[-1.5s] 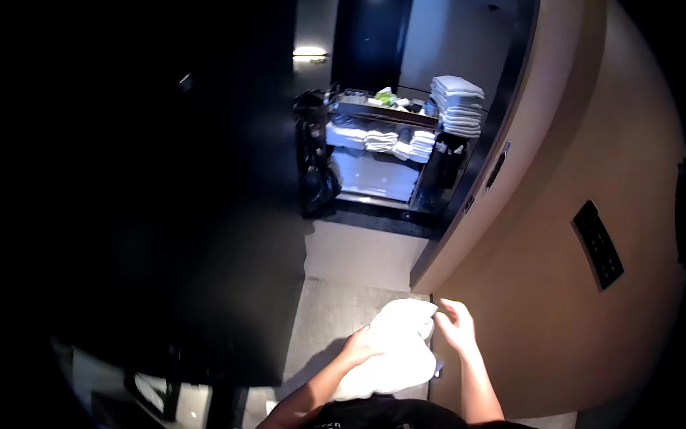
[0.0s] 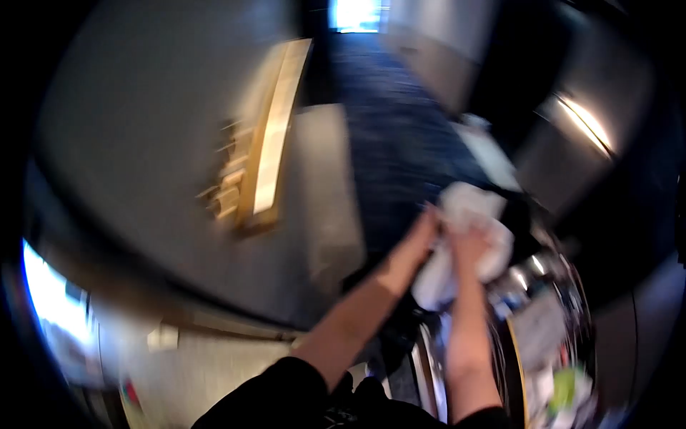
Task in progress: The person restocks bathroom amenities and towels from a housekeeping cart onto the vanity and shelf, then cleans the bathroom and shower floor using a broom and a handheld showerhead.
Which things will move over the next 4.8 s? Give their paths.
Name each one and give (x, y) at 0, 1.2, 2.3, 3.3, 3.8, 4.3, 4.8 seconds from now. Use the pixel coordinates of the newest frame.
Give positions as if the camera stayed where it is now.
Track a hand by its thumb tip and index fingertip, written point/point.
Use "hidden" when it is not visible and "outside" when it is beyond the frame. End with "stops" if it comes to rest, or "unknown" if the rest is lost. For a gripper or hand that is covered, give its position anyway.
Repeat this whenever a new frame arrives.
crumpled white towel: (463, 238) hidden hidden (492, 276) stops
purple cleaning cloth: hidden hidden hidden (97, 394) (109, 405) (159, 421) (157, 416)
left hand: (441, 216)/(443, 232) (174, 427)/(179, 427) (116, 412)/(118, 409) unknown
right hand: (453, 226)/(473, 213) (138, 323)/(141, 325) unknown

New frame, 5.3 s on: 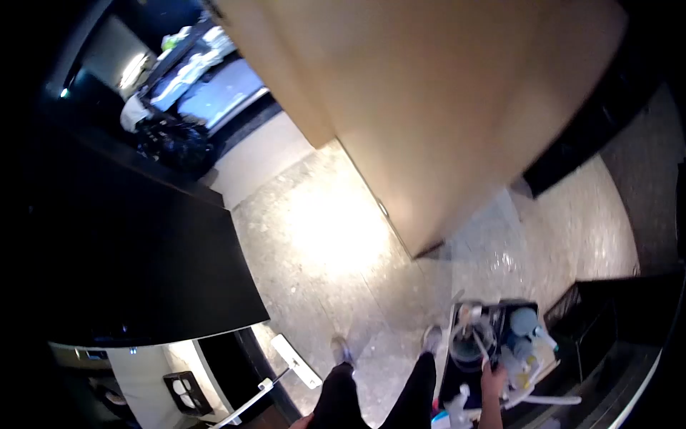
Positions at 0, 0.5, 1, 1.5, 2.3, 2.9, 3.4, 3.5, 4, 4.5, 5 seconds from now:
cleaning caddy with spray bottles: (493, 359) (328, 343) (178, 152) (139, 72) (151, 40) (147, 55) hidden hidden hidden hidden hidden
left hand: (319, 416)/(319, 413) (226, 335)/(230, 338) (190, 235)/(195, 238) (180, 190)/(183, 193) (179, 135)/(183, 137) (184, 109)/(194, 112) (207, 104)/(214, 110) (214, 113)/(221, 118) (212, 136)/(222, 137) (226, 195)/(235, 196) (231, 204)/(235, 210)
right hand: (488, 363)/(493, 365) (310, 364)/(333, 359) (163, 150)/(170, 142) (135, 64)/(136, 61) (145, 39)/(144, 38) (145, 52)/(144, 52) (125, 82)/(120, 81) (131, 100)/(124, 102) (194, 172)/(197, 171) (197, 210)/(200, 212) (216, 244)/(219, 241)

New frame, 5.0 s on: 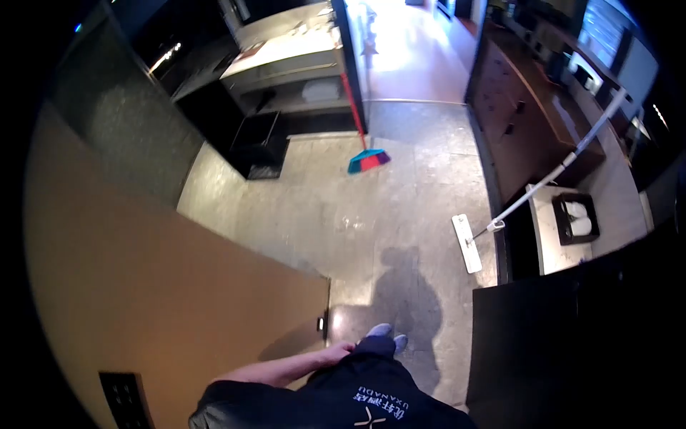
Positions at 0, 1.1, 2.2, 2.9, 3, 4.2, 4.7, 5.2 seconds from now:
left hand: (357, 360)/(363, 357) (349, 202)/(341, 208) outside unknown
right hand: (438, 359)/(438, 361) (389, 240)/(390, 246) outside unknown

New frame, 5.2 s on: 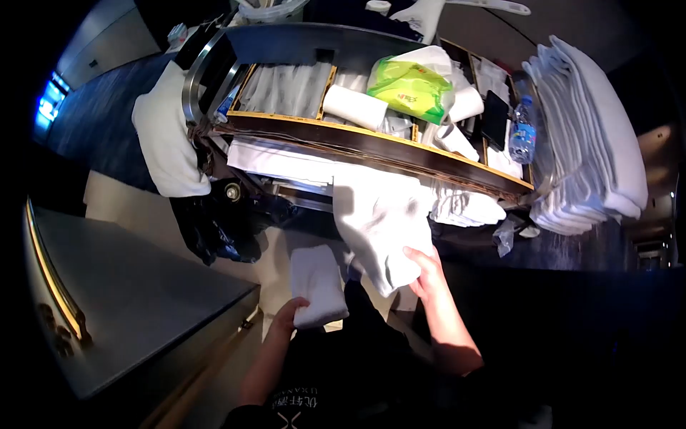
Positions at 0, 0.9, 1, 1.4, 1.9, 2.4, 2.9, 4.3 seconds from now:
larger clean white towel: (384, 227) (398, 412) outside outside (278, 383) (208, 306) (260, 262) (238, 182)
bunch of long wrapped amenity packets: hidden hidden hidden hidden hidden (287, 92) (251, 103) (359, 101)
stack of white paper cups: (355, 107) (355, 107) (355, 107) (355, 107) (355, 107) (355, 107) (336, 114) (280, 94)
left hand: (307, 300)/(318, 296) (421, 393)/(428, 384) (432, 411)/(437, 402) (401, 427)/(410, 417) (302, 323)/(311, 356) (222, 196)/(228, 221) (263, 130)/(277, 128) (361, 135)/(373, 139)
right hand: (406, 249)/(400, 232) outside/(423, 404) outside/(428, 420) outside (327, 377)/(326, 358) (279, 105)/(283, 103) (339, 127)/(343, 92) (486, 109)/(490, 107)

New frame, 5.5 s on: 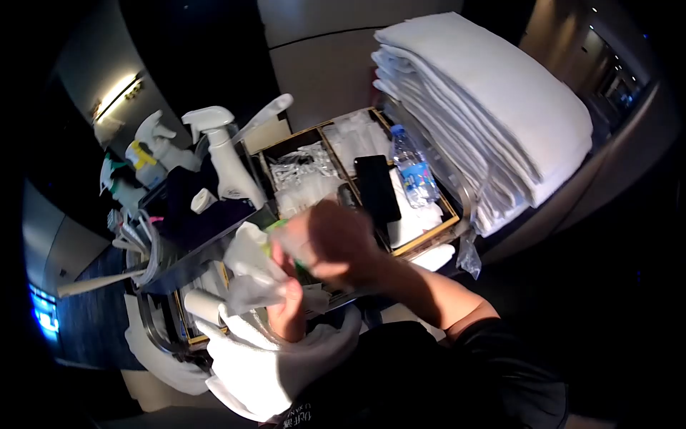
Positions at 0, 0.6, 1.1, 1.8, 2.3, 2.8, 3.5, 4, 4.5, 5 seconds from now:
larger clean white towel: (273, 365) (267, 360) (281, 355) outside outside (284, 415) (250, 380) (283, 368) (291, 361) (290, 371)
bunch of long wrapped amenity packets: (260, 273) (280, 257) (278, 259) (483, 427) (498, 415) (290, 331) (238, 280) (274, 261) (301, 251) (289, 260)
black smartphone: (376, 189) (376, 189) (376, 189) (376, 189) (376, 189) (376, 189) (372, 190) (340, 210) (346, 207) (346, 207)
left hand: (297, 283)/(280, 243) (307, 275)/(318, 275) (315, 287)/(318, 282) outside (498, 421)/(499, 421) (342, 354)/(342, 345) (287, 299)/(286, 290) (315, 274)/(314, 260) (336, 269)/(336, 250) (326, 278)/(327, 259)
right hand: (301, 244)/(301, 231) (358, 157)/(360, 146) (357, 215)/(377, 180) outside/(489, 414) (511, 415)/(513, 405) (443, 251)/(444, 239) (358, 197)/(388, 166) (334, 196)/(341, 166) (395, 211)/(394, 212) (381, 180)/(380, 179)

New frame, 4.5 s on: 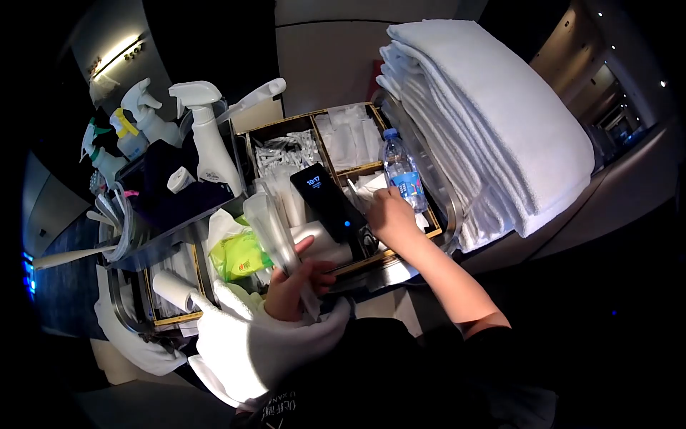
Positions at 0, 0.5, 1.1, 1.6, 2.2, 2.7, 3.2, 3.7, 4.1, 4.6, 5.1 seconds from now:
larger clean white towel: (252, 349) (250, 358) (244, 350) (220, 376) (236, 369) (337, 402) outside outside hidden hidden hidden
bunch of long wrapped amenity packets: (274, 238) (261, 246) (266, 240) (217, 273) (242, 268) (431, 365) outside hidden hidden hidden hidden
small white amenity sachet: (364, 193) (355, 183) (314, 251) (258, 287) (290, 284) (428, 399) outside hidden hidden hidden hidden
mini white toothpaste tubes: hidden hidden hidden (268, 158) (296, 119) (450, 406) hidden hidden hidden hidden hidden
left hand: (307, 261)/(310, 242) (296, 270)/(299, 250) (297, 262)/(303, 247) (259, 294)/(263, 284) (288, 293)/(289, 283) (420, 406)/(420, 401) outside unknown
right hand: (376, 211)/(374, 212) (366, 177)/(366, 176) (322, 214)/(324, 212) (264, 178)/(277, 160) (295, 126)/(291, 124) (449, 407)/(436, 403) outside unknown

